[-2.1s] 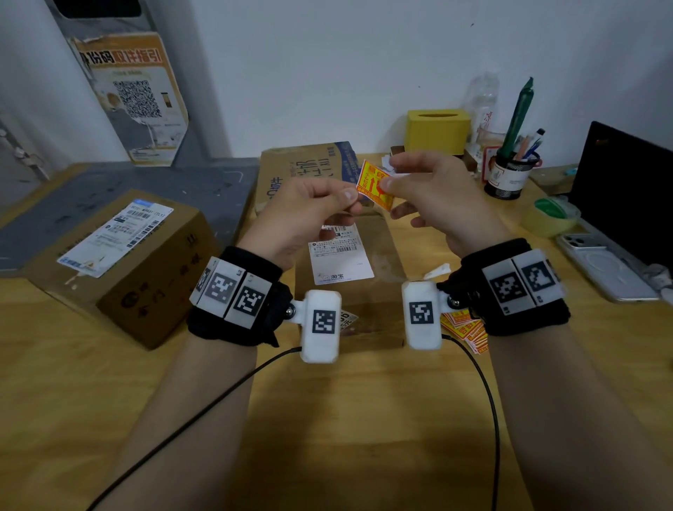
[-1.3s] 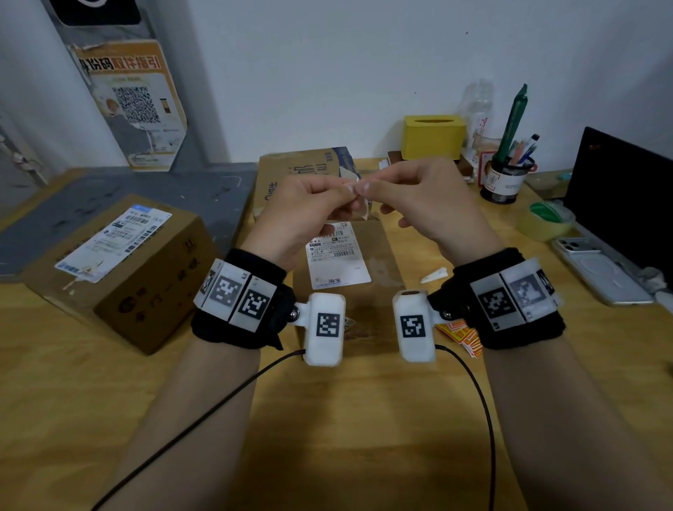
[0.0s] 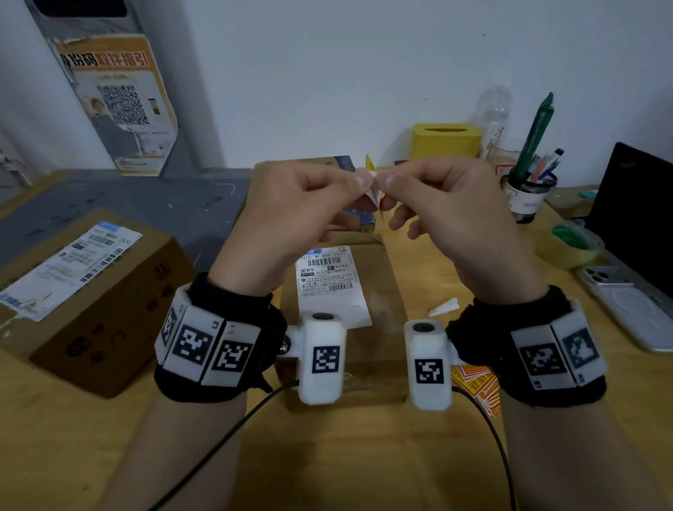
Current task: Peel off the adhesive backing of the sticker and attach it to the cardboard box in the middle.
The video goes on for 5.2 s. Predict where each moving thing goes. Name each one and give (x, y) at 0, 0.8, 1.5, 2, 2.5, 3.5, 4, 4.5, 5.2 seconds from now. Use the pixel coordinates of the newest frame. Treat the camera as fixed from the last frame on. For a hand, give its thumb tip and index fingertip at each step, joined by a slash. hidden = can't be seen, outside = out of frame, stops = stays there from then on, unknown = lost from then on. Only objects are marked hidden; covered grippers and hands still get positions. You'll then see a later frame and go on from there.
yellow and red fragile sticker: (373, 181) (383, 165) (409, 147) (428, 139) (424, 141) (372, 154) (362, 167) (369, 215) (347, 274)
white sticker backing paper: (370, 190) (360, 169) (355, 166) (348, 177) (442, 274) (435, 316) (431, 337) stops
left hand: (363, 172)/(377, 185) (343, 164)/(355, 178) (325, 159)/(335, 170) (336, 169)/(342, 182) (400, 229)/(409, 229) (345, 159)/(356, 176) (331, 162)/(338, 175) (352, 190)/(354, 210) (319, 263)/(320, 275)
right hand: (386, 176)/(376, 189) (402, 160)/(393, 172) (441, 137)/(434, 146) (465, 131)/(457, 136) (463, 126)/(455, 134) (399, 178)/(399, 166) (388, 188)/(392, 162) (390, 182)/(388, 211) (364, 257)/(364, 268)

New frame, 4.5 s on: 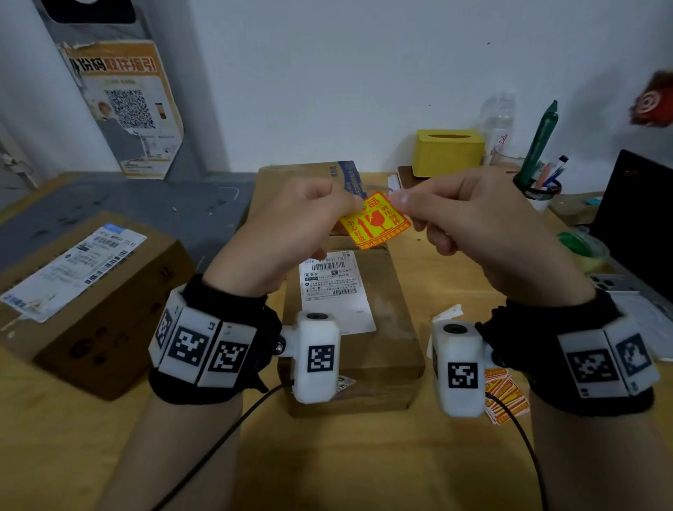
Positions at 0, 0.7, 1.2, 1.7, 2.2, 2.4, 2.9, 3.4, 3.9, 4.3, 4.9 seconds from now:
yellow and red fragile sticker: (374, 220) (352, 279) (333, 303) (337, 309) (338, 310) (337, 309) (338, 311) (337, 315) (338, 322) (338, 324) (347, 307)
left hand: (357, 195)/(360, 215) (324, 267)/(325, 279) (316, 290)/(316, 293) (323, 303)/(319, 309) (321, 304)/(322, 309) (321, 303)/(321, 311) (325, 305)/(324, 316) (325, 305)/(318, 320) (322, 313)/(315, 321) (323, 313)/(318, 320) (322, 289)/(325, 305)
right hand: (396, 188)/(393, 216) (369, 262)/(369, 273) (338, 293)/(347, 299) (346, 300)/(356, 307) (347, 304)/(358, 309) (345, 308)/(358, 316) (344, 304)/(355, 315) (338, 306)/(345, 310) (340, 317)/(356, 326) (343, 316)/(358, 327) (358, 289)/(361, 310)

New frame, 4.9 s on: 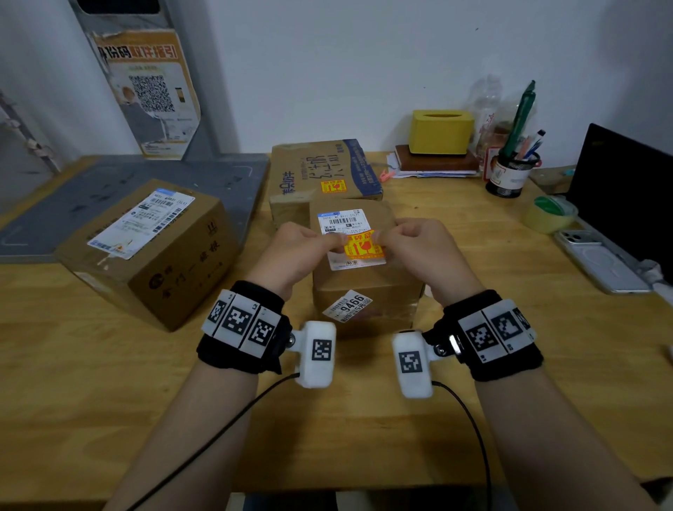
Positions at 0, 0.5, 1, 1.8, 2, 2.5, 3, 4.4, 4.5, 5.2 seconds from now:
yellow and red fragile sticker: (363, 245) (364, 256) (385, 257) stops
left hand: (344, 231)/(345, 246) (352, 247)/(348, 260) (377, 249)/(365, 260) (375, 252)/(361, 261) (379, 257)/(366, 266) (370, 259)/(359, 247) (362, 255)/(359, 245) (365, 257)/(360, 247) (364, 259)/(358, 248) (346, 259)/(322, 237)
right hand: (371, 231)/(374, 249) (367, 243)/(372, 247) (395, 244)/(403, 257) (394, 251)/(406, 262) (393, 252)/(407, 264) (390, 262)/(385, 257) (387, 242)/(365, 253) (401, 238)/(390, 261) (397, 247)/(407, 274) (409, 261)/(412, 257)

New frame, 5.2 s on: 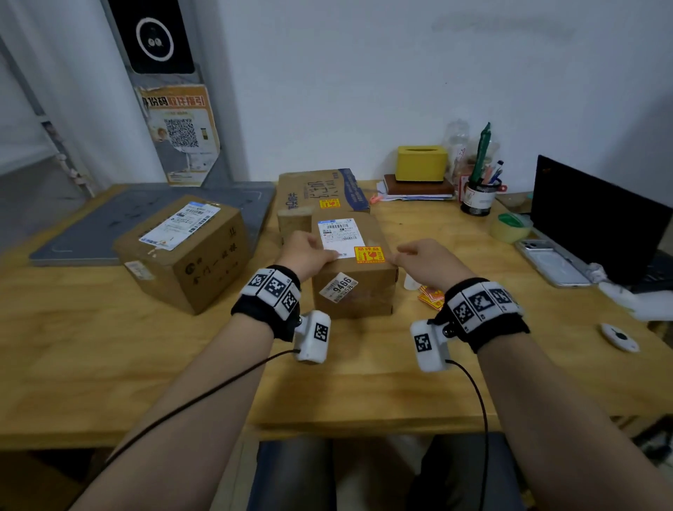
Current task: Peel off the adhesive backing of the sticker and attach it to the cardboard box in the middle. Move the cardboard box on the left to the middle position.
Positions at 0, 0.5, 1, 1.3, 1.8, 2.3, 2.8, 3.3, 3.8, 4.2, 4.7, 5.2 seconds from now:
yellow and red fragile sticker: (369, 254) (406, 203) (438, 199) (432, 206) (419, 208) stops
cardboard box labeled 9466: (353, 263) (385, 180) (421, 202) (415, 213) (406, 215) stops
cardboard box labeled 3510: (184, 251) (184, 251) (184, 251) (184, 251) (184, 251) (174, 244) (190, 240) (268, 262) (351, 262) (355, 254) stops
left hand: (338, 251)/(320, 237) (355, 212)/(345, 182) (402, 206)/(397, 196) (404, 207)/(399, 201) (337, 204)/(337, 184) (237, 224)/(215, 219) (207, 228)/(171, 221) (261, 240)/(240, 245) (335, 248)/(322, 246) (366, 220)/(371, 209) (413, 230)/(423, 228) (413, 227)/(420, 230)
right hand: (386, 251)/(390, 252) (418, 208)/(412, 193) (442, 206)/(440, 194) (428, 217)/(427, 206) (359, 222)/(369, 220) (299, 234)/(311, 228) (265, 238)/(276, 233) (284, 237)/(290, 235) (368, 238)/(374, 243) (419, 244)/(421, 251) (436, 285)/(459, 290) (444, 290)/(458, 293)

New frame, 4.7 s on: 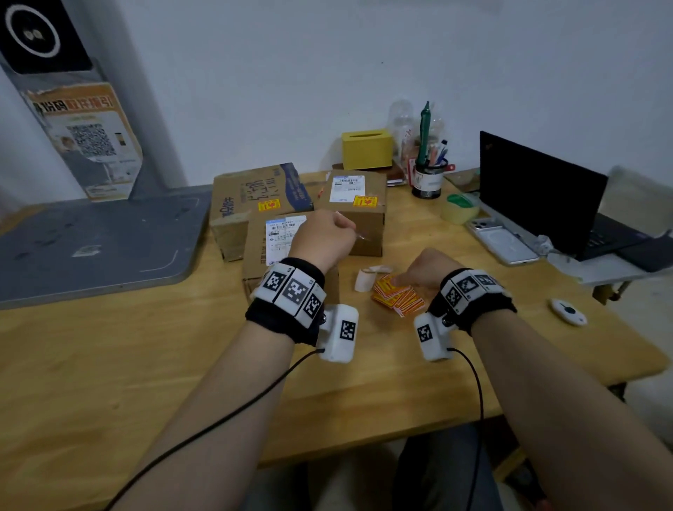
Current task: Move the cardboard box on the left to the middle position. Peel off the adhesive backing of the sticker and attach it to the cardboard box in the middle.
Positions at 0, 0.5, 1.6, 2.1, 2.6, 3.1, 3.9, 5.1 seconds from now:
yellow and red fragile sticker: (391, 284) (393, 284) (392, 283) (381, 216) (340, 173) (323, 160) (313, 157) (321, 157)
left hand: (351, 230)/(363, 226) (351, 227)/(360, 229) (350, 228)/(356, 232) (348, 222)/(354, 231) (327, 184)/(335, 194) (311, 163)/(309, 160) (305, 150)/(311, 147) (315, 151)/(325, 143)
right hand: (387, 282)/(412, 284) (398, 285)/(413, 286) (395, 291)/(413, 280) (386, 212)/(390, 220) (349, 168)/(345, 178) (339, 148)/(337, 156) (317, 154)/(313, 155) (325, 153)/(322, 153)

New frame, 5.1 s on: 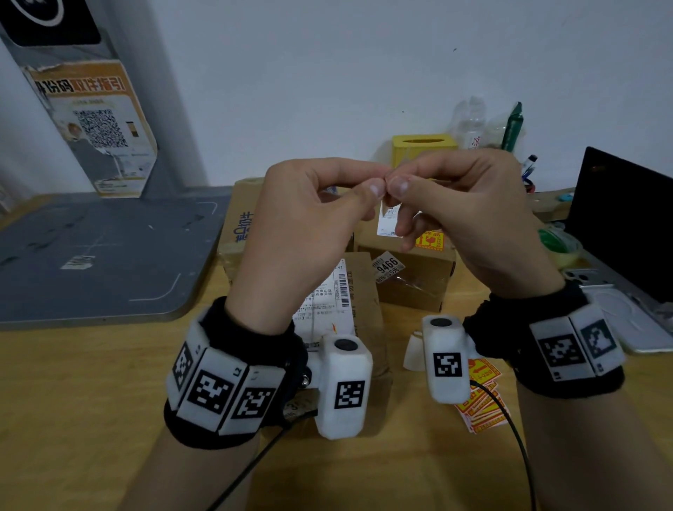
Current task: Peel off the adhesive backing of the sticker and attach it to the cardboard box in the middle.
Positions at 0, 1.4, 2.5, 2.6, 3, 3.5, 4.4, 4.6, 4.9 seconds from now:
yellow and red fragile sticker: (386, 193) (385, 174) (374, 175) (374, 181) (380, 195) (365, 216) (352, 303) (335, 308) (330, 316)
white sticker backing paper: hidden (399, 171) (409, 173) (414, 180) (443, 283) (450, 326) (450, 326) (450, 326) hidden
left hand: (378, 182)/(397, 171) (363, 171)/(372, 175) (351, 169)/(361, 182) (348, 172)/(356, 184) (353, 178)/(359, 194) (342, 195)/(342, 183) (314, 253)/(318, 264) (308, 292)/(315, 304) (310, 309)/(315, 316)
right hand: (392, 184)/(389, 186) (416, 170)/(410, 179) (420, 165)/(422, 178) (428, 171)/(432, 184) (436, 220)/(425, 208) (375, 202)/(368, 217) (356, 283)/(368, 311) (348, 279)/(353, 306) (340, 298)/(345, 311)

